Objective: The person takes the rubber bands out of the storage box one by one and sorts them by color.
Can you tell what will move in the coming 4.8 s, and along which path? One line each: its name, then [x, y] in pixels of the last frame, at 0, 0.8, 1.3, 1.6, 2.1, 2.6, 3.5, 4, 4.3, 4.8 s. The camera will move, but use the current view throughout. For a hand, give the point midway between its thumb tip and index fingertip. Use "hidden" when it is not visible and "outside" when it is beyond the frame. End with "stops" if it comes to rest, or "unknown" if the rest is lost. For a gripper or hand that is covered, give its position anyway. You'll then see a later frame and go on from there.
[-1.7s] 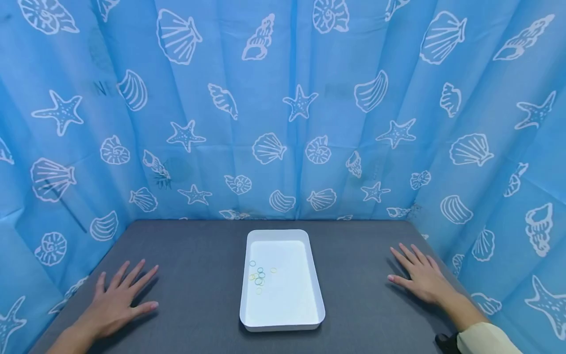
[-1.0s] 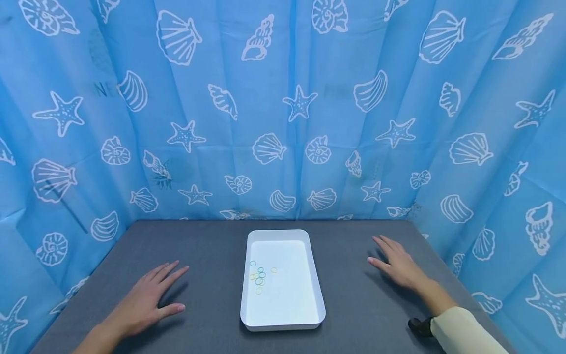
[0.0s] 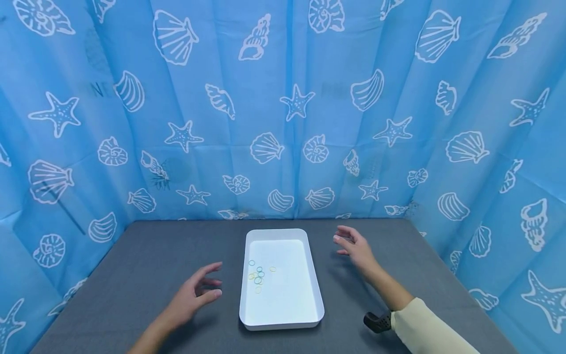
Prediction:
yellow rubber band: [272, 269] [272, 269] [272, 269] [272, 269] [272, 269] [272, 269] [272, 270] [272, 271] [272, 268] [280, 252]
left hand: [228, 276] [250, 275] stops
right hand: [342, 232] [311, 228] [289, 232] [283, 235] [277, 239] [272, 258] [277, 269] [277, 268] [277, 264] [284, 250]

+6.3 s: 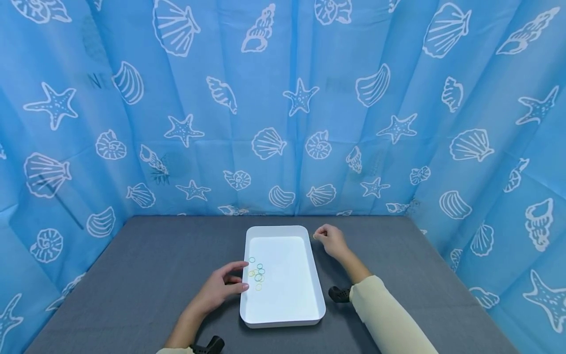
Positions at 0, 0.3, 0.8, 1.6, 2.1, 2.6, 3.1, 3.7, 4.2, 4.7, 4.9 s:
right hand: [321, 236] [326, 239] [329, 243] [327, 239] [318, 226] [302, 221] [286, 232] [270, 244] [266, 259] [265, 264] [266, 265]

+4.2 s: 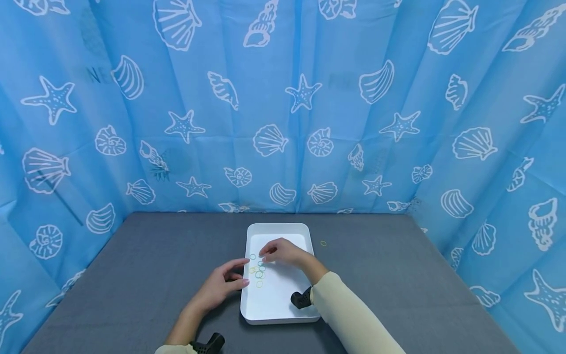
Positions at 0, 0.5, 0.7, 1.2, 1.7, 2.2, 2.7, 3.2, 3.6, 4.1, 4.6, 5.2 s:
green rubber band: [262, 268] [262, 268] [262, 268] [262, 265] [266, 258] [270, 255] [275, 249] [287, 239] [295, 236] [310, 237] [319, 245] [325, 249]
right hand: [267, 257] [266, 262] [267, 263] [267, 262] [272, 255] [276, 253] [281, 247] [292, 237] [300, 234] [315, 234] [325, 242] [330, 247]

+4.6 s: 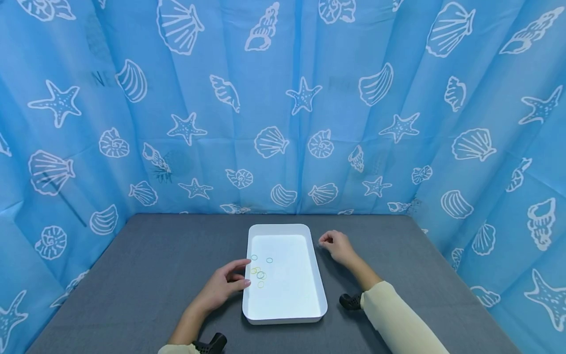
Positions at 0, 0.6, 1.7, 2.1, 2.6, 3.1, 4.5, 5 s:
right hand: [326, 243] [331, 248] [328, 233] [314, 224] [293, 225] [280, 237] [274, 261] [275, 263]

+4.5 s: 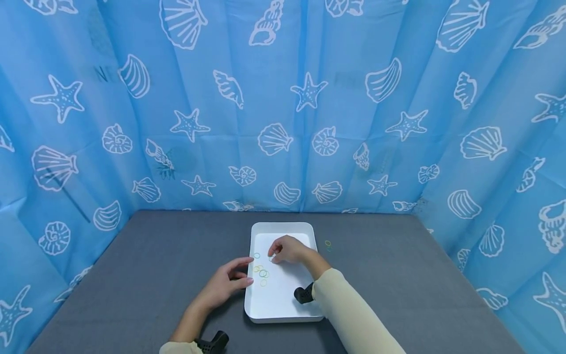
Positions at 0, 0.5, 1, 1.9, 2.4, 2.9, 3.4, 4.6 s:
blue rubber band: [272, 259] [272, 259] [272, 259] [275, 257] [279, 250] [293, 240] [313, 241] [332, 253]
right hand: [277, 260] [278, 261] [278, 261] [280, 257] [285, 250] [299, 239] [319, 240] [338, 252]

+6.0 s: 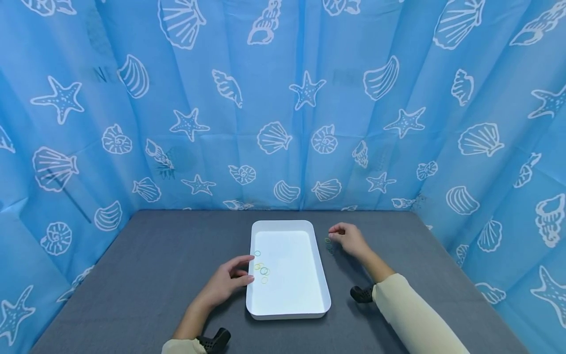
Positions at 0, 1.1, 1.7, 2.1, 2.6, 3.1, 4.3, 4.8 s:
right hand: [335, 234] [304, 225] [289, 233] [281, 239] [270, 243] [264, 250] [266, 256] [269, 254]

